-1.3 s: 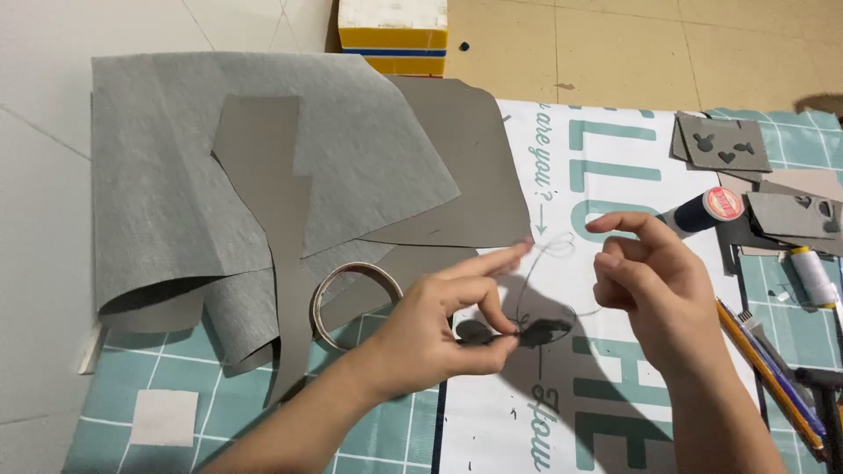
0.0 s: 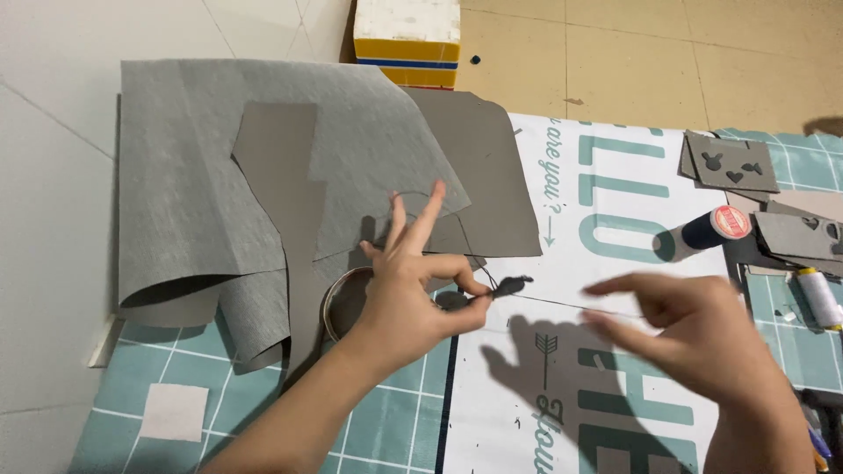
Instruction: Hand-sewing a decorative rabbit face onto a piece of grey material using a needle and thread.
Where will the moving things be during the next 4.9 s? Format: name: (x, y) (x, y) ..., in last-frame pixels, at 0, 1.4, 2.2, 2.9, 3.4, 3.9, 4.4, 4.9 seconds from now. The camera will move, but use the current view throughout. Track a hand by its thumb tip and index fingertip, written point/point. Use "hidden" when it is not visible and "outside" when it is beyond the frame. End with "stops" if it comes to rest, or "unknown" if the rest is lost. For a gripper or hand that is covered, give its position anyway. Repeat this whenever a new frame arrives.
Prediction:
grey rabbit face cutout: (485, 295) (516, 312) (546, 316) (545, 314) (588, 271) (553, 281) (525, 300) (507, 311)
needle with dark thread: (547, 302) (502, 291) (540, 317) (551, 316) (520, 270) (524, 271) (517, 283) (512, 291)
left hand: (479, 301)/(471, 309) (511, 323)/(499, 327) (534, 341)/(522, 324) (523, 331)/(525, 337) (448, 243)/(456, 272) (511, 291)/(513, 311) (508, 311)/(526, 299) (503, 300)/(506, 311)
right hand: (589, 318)/(587, 305) (546, 329)/(545, 330) (564, 320)/(561, 323) (566, 311)/(565, 312) (627, 269)/(624, 279) (581, 287)/(580, 298) (531, 309)/(530, 314) (536, 309)/(532, 320)

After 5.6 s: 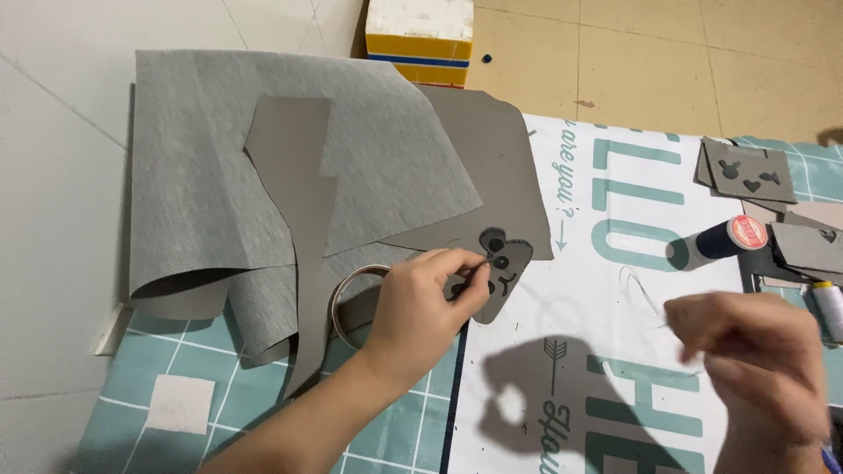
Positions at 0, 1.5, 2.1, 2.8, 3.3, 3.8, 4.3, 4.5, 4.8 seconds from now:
grey rabbit face cutout: (495, 278) (506, 292) (495, 283) (516, 320) (518, 354) (522, 322) (525, 350) (522, 354) (523, 374)
needle with dark thread: (652, 309) (528, 345) (533, 366) (565, 361) (531, 324) (536, 241) (541, 312) (542, 333) (601, 305)
left hand: (483, 272)/(486, 277) (493, 295)/(494, 295) (481, 286)/(487, 280) (501, 299)/(505, 297) (527, 340)/(531, 334) (521, 302)/(528, 297) (530, 339)/(540, 330) (531, 347)/(523, 349) (532, 359)/(541, 351)
right hand: (718, 378)/(698, 370) (547, 385)/(548, 389) (577, 430)/(569, 428) (590, 368)/(570, 347) (545, 333)/(552, 343) (557, 300)/(577, 317) (591, 306)/(586, 284) (548, 352)/(565, 343) (614, 271)/(621, 279)

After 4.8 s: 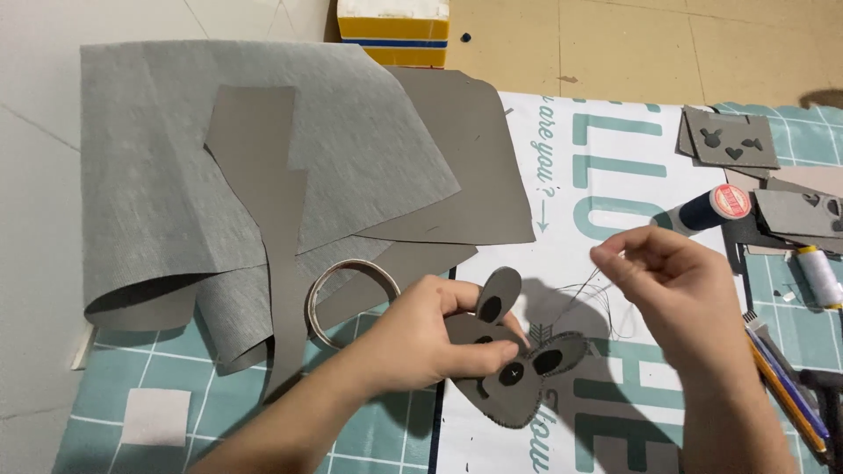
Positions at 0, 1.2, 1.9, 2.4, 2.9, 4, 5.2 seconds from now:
grey rabbit face cutout: (503, 366) (533, 329) (533, 332) (534, 333) (538, 351) (514, 355) (516, 346)
needle with dark thread: (584, 287) (564, 352) (559, 360) (556, 361) (551, 342) (536, 328) (537, 323)
left hand: (512, 350)/(522, 341) (515, 335)/(534, 330) (513, 341)/(535, 343) (516, 345)/(534, 343) (534, 346)/(531, 343) (521, 328)/(512, 329) (523, 320)/(516, 319)
right hand: (596, 252)/(603, 259) (613, 309)/(582, 331) (605, 334)/(579, 339) (593, 342)/(575, 337) (591, 300)/(567, 327) (531, 319)/(537, 329) (530, 323)/(540, 325)

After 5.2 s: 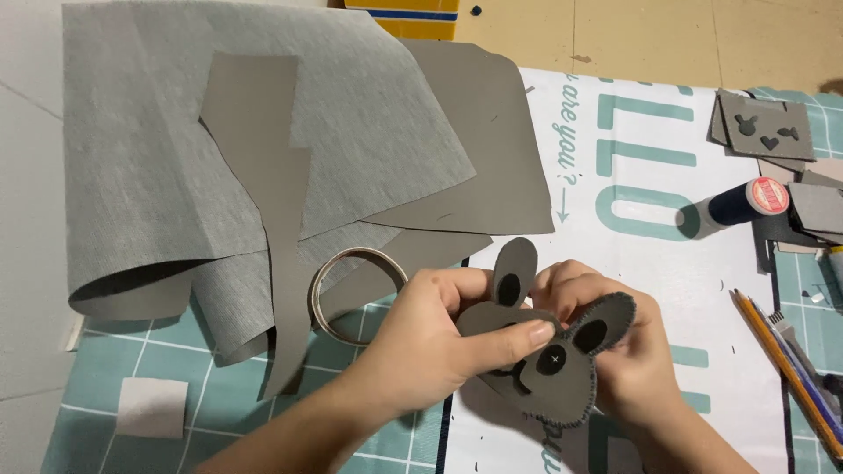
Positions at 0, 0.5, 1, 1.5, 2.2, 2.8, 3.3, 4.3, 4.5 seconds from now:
grey rabbit face cutout: (537, 355) (514, 329) (506, 314) (507, 315) (512, 313) (511, 315) (495, 343) stops
needle with dark thread: (560, 329) (533, 350) (513, 366) (512, 369) (510, 369) (534, 276) (618, 305) (529, 260) (529, 264)
left hand: (549, 330)/(539, 326) (523, 305)/(523, 303) (513, 291)/(497, 302) (516, 293)/(504, 302) (531, 298)/(516, 297) (518, 289)/(516, 285) (504, 307)/(496, 305) (504, 300)/(499, 305) (504, 305)/(474, 305)
right hand: (551, 329)/(562, 332) (529, 305)/(534, 307) (530, 302)/(509, 280) (534, 303)/(509, 283) (526, 310)/(509, 277) (548, 298)/(536, 304) (660, 296)/(655, 307) (577, 301)/(563, 290) (578, 332)/(553, 311)

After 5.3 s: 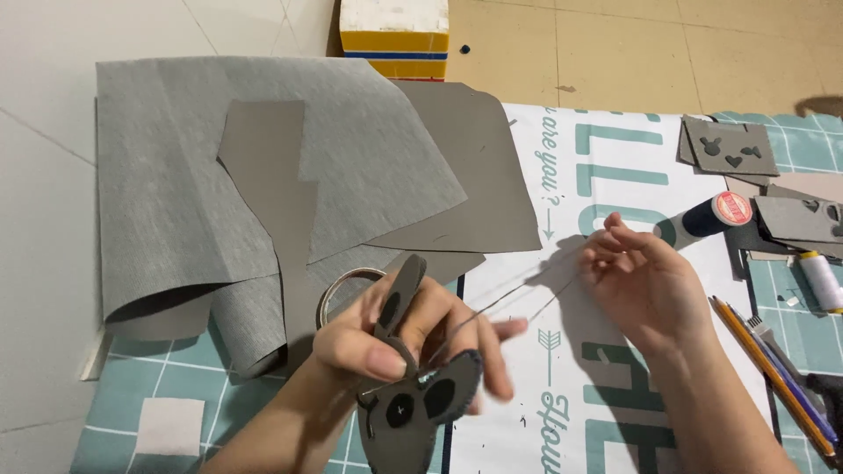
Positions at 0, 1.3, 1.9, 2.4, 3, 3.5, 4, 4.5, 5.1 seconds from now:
grey rabbit face cutout: (402, 402) (502, 342) (499, 347) (507, 371) (499, 337) (497, 327) (474, 288) (494, 310) (505, 312)
needle with dark thread: (527, 286) (522, 314) (514, 316) (586, 301) (640, 279) (517, 298) (607, 267) (560, 270) (541, 313)
left hand: (401, 368)/(404, 356) (508, 318)/(515, 307) (504, 321)/(476, 330) (517, 349)/(516, 336) (502, 318)/(471, 326) (505, 321)/(501, 258) (475, 273)/(457, 284) (504, 309)/(487, 320) (517, 313)/(497, 322)
right hand: (613, 231)/(614, 226) (533, 314)/(530, 317) (556, 307)/(545, 324) (641, 257)/(658, 236) (791, 221)/(793, 222) (532, 321)/(535, 302) (660, 268)/(671, 261) (563, 305)/(573, 291) (551, 319)/(550, 313)

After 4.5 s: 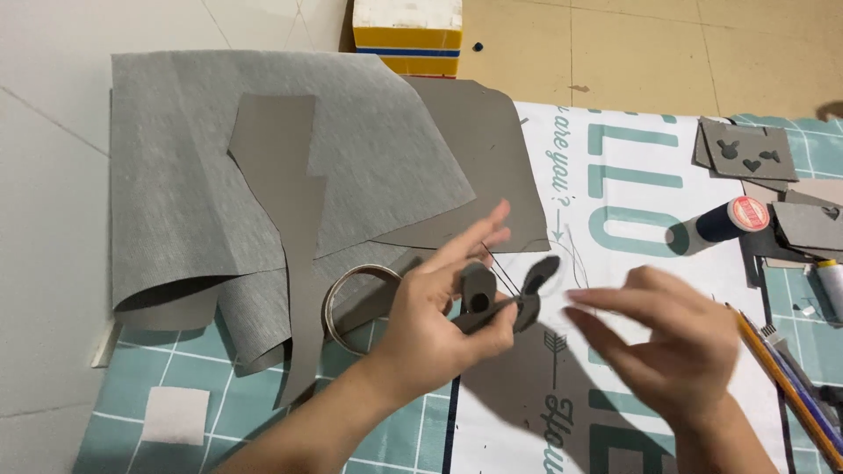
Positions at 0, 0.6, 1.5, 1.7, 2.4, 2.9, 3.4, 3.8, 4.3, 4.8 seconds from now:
grey rabbit face cutout: (501, 309) (512, 311) (509, 305) (509, 305) (511, 303) (508, 304) (504, 302) (515, 322) (524, 352) (517, 337)
needle with dark thread: (569, 270) (549, 314) (587, 280) (594, 266) (590, 295) (576, 299) (570, 316) (578, 329) (586, 286) (586, 298)
left hand: (511, 308)/(494, 319) (524, 313)/(503, 321) (512, 299)/(512, 298) (511, 304)/(515, 298) (519, 306)/(525, 297) (514, 298)/(520, 281) (508, 292)/(516, 279) (522, 307)/(524, 300) (538, 345)/(538, 335) (530, 325)/(530, 314)
right hand: (571, 306)/(582, 292) (559, 320)/(558, 314) (614, 280)/(624, 292) (634, 260)/(644, 268) (581, 312)/(605, 270) (558, 311)/(564, 317) (570, 355)/(580, 361) (572, 383)/(575, 376) (605, 273)/(607, 273) (599, 309)/(590, 305)

